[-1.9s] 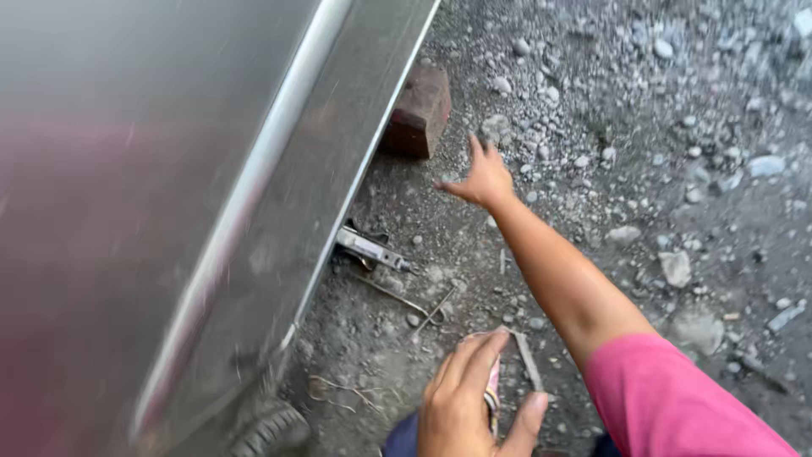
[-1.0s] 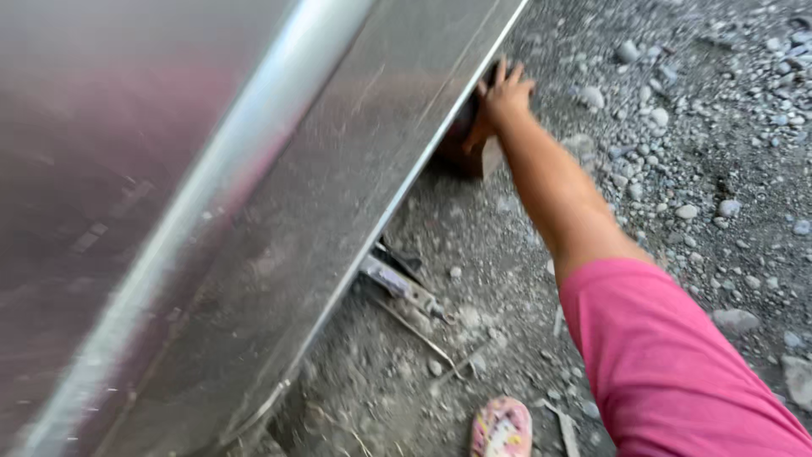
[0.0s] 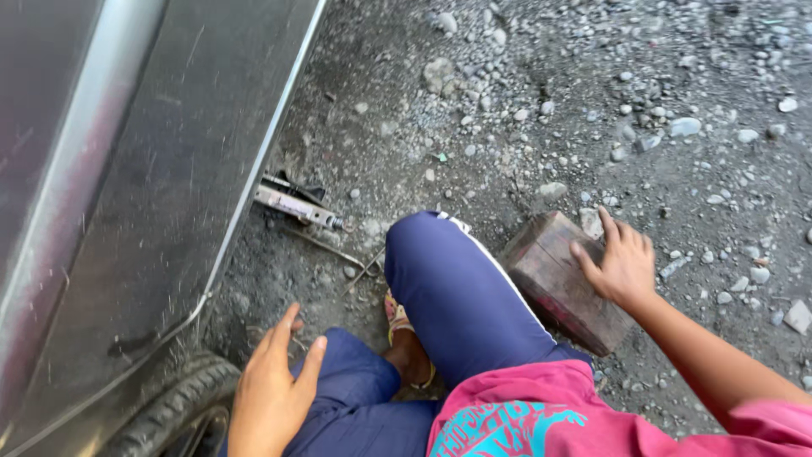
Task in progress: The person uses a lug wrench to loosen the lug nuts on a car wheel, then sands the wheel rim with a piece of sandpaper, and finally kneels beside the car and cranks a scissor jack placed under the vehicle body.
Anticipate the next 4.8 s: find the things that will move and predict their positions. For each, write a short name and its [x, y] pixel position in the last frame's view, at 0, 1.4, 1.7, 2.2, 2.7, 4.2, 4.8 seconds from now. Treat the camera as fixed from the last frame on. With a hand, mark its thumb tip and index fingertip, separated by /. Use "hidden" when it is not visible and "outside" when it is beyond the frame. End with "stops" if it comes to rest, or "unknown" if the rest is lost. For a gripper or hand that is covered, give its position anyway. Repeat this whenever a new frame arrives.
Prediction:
brown wooden block: [567, 279] [612, 315] [579, 302] hidden hidden [464, 364] [464, 364]
short straight metal rod: [367, 268] [367, 268] [367, 268] [367, 268] hidden hidden [336, 222]
left hand: [317, 347]/[289, 310] [367, 282]/[359, 250] [318, 285]/[312, 264] [344, 296]/[325, 276] [475, 433]/[423, 394] [344, 427]/[293, 368] [345, 359]/[304, 309]
right hand: [569, 254]/[601, 209] [628, 309]/[663, 317] [577, 261]/[610, 265] [555, 237]/[566, 228] unknown

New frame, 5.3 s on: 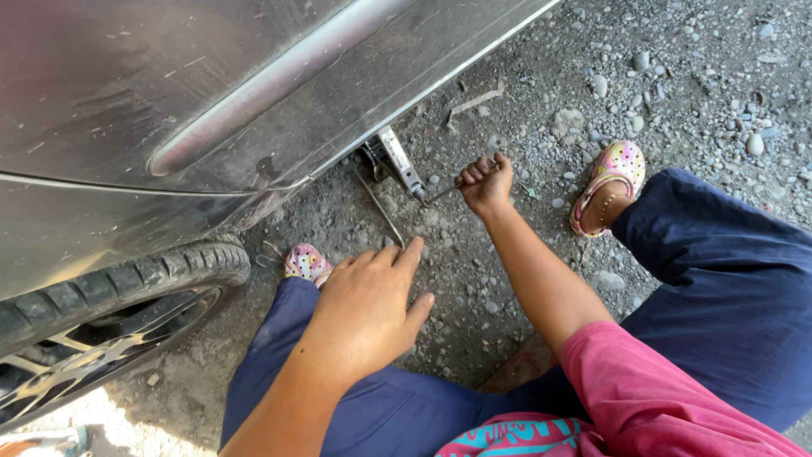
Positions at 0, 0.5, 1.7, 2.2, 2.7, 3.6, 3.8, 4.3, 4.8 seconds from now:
short straight metal rod: [449, 192] hidden [430, 324] stops
long hooked metal jack handle: [379, 208] [379, 208] [433, 202] [462, 175] [440, 176] [478, 177] [433, 195] [433, 196] [422, 202]
left hand: [427, 300]/[414, 240] [420, 307]/[405, 245] [419, 298]/[401, 234] [422, 280]/[404, 224] [410, 289]/[393, 232] [417, 287]/[401, 233] [420, 285]/[405, 229] [396, 275]/[378, 227] [397, 237]/[376, 212]
right hand: [499, 142]/[488, 167] [403, 223]/[407, 228] [440, 200]/[450, 201] [459, 131]/[466, 150] [437, 139]/[447, 157] [525, 136]/[518, 146] [476, 158]/[477, 167] [456, 171]/[459, 167] [453, 167]/[461, 163]

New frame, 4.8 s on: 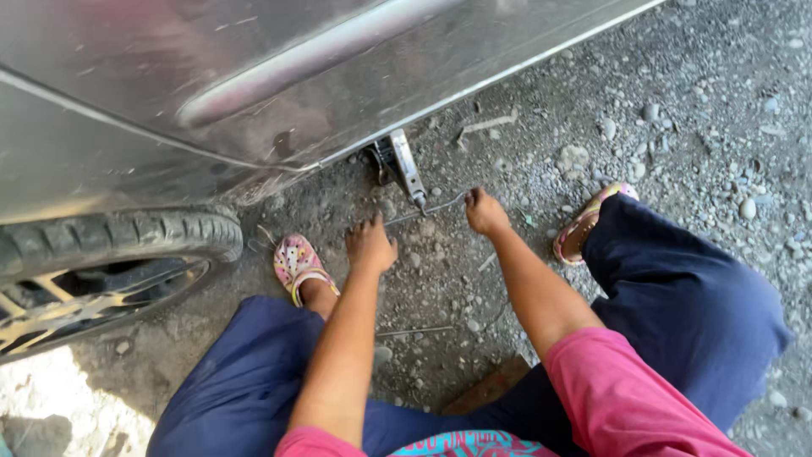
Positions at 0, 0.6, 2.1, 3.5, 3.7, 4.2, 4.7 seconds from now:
long hooked metal jack handle: [425, 212] [470, 188] hidden [409, 213] [419, 209] [406, 210] [393, 217]
left hand: [396, 242]/[380, 213] [431, 235]/[418, 205] [427, 171]/[398, 136] [360, 169]/[371, 177] [364, 163]/[363, 176] [358, 181]/[362, 189] [336, 190]/[346, 196]
right hand: [462, 182]/[470, 180] [537, 140]/[531, 143] [422, 157]/[399, 166] [358, 185]/[367, 180] [364, 180]/[373, 177] [462, 172]/[472, 179] [453, 154]/[438, 162]

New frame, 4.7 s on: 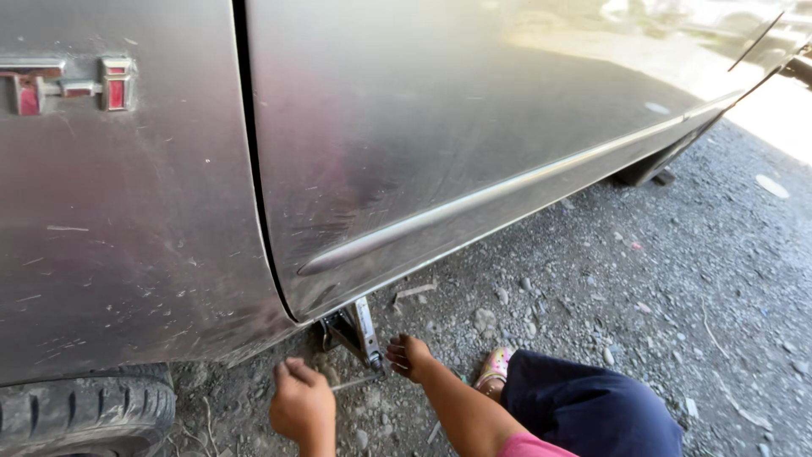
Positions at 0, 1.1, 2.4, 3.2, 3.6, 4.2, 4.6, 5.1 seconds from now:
long hooked metal jack handle: [349, 383] [324, 399] [410, 359] [410, 345] [360, 387] [322, 407] [335, 382] [370, 372]
left hand: [293, 357]/[299, 364] [234, 390]/[240, 393] [335, 366]/[348, 371] [320, 338]/[320, 348] [294, 367]/[314, 371] [257, 399]/[272, 416] [319, 334]/[331, 343] [396, 307]/[411, 323]
right hand: [395, 322]/[382, 329] [379, 358]/[371, 367] [445, 308]/[444, 321] [468, 275]/[469, 302] [285, 417]/[310, 432] outside/[256, 439] [344, 358]/[339, 359] [388, 319]/[377, 320]

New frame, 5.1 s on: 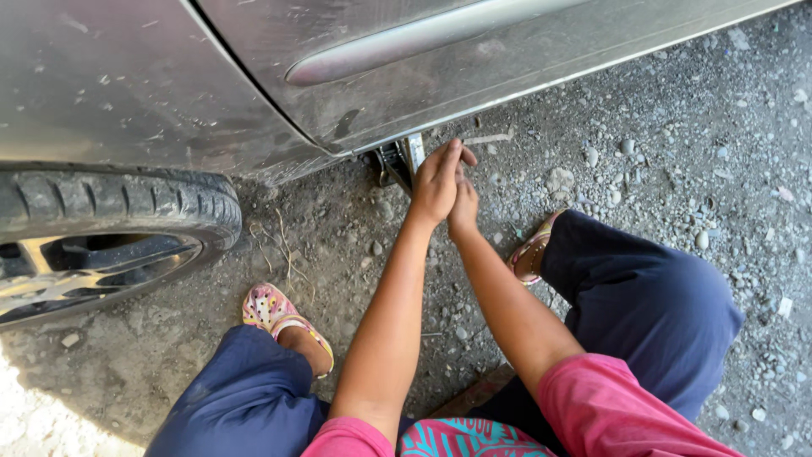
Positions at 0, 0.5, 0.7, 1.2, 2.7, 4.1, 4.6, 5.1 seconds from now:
long hooked metal jack handle: [424, 210] [460, 206] [468, 205] [469, 203] [403, 225] [470, 200] [440, 183] [391, 222]
left hand: [457, 143]/[474, 164] [554, 162]/[541, 175] [555, 164]/[547, 178] [560, 161]/[550, 171] [312, 200]/[329, 187] [398, 194]/[416, 197] [335, 192]/[355, 192] [319, 208]/[335, 212]
right hand: [449, 157]/[437, 158] [434, 212]/[414, 221] [429, 215]/[408, 224] [420, 233]/[404, 239] [315, 204]/[318, 208] [529, 145]/[523, 165] [422, 165]/[438, 164] [330, 249]/[326, 225]

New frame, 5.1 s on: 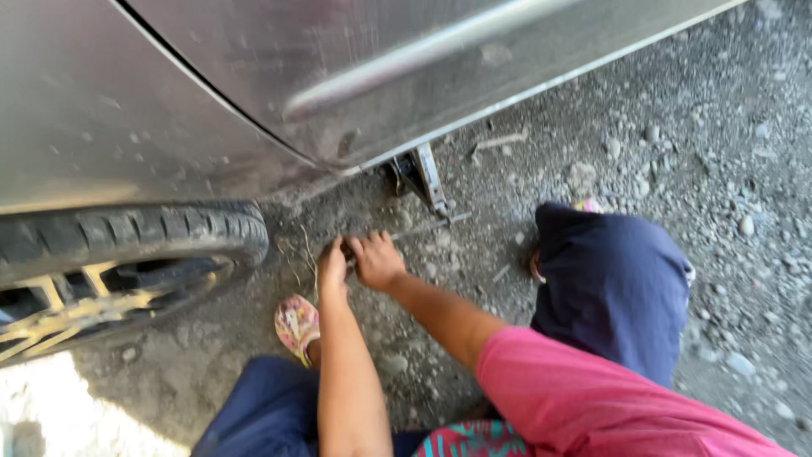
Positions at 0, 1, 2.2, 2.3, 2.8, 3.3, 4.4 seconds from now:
long hooked metal jack handle: [409, 232] [452, 224] [438, 227] [425, 233] [420, 240] [463, 208] [474, 200]
left hand: [340, 225]/[355, 227] [410, 193]/[420, 212] [355, 236]/[372, 242] [349, 235]/[367, 239] [369, 218]/[386, 228] [421, 195]/[425, 210] [367, 217]/[391, 219]
right hand: [352, 263]/[347, 241] [492, 188]/[482, 192] [381, 241]/[386, 238] [367, 264]/[367, 249] [429, 219]/[441, 199] [535, 157]/[506, 161] [515, 132]/[509, 142]

